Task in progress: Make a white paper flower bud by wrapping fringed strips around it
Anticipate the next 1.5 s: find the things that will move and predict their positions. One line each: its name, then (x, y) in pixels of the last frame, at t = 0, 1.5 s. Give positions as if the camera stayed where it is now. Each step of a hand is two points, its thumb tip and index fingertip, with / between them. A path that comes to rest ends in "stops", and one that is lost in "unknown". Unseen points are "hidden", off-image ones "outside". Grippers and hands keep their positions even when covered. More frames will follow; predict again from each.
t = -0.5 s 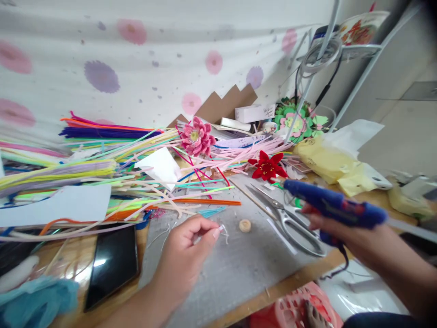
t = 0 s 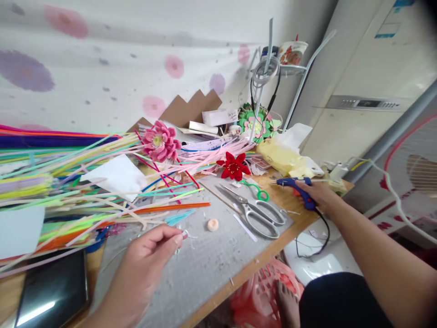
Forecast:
blue hot glue gun: (299, 190) (278, 198)
small white paper flower bud: (184, 234) (191, 244)
left hand: (183, 234)/(183, 239) (187, 245)/(190, 250)
right hand: (297, 181)/(306, 187) (195, 241)/(195, 247)

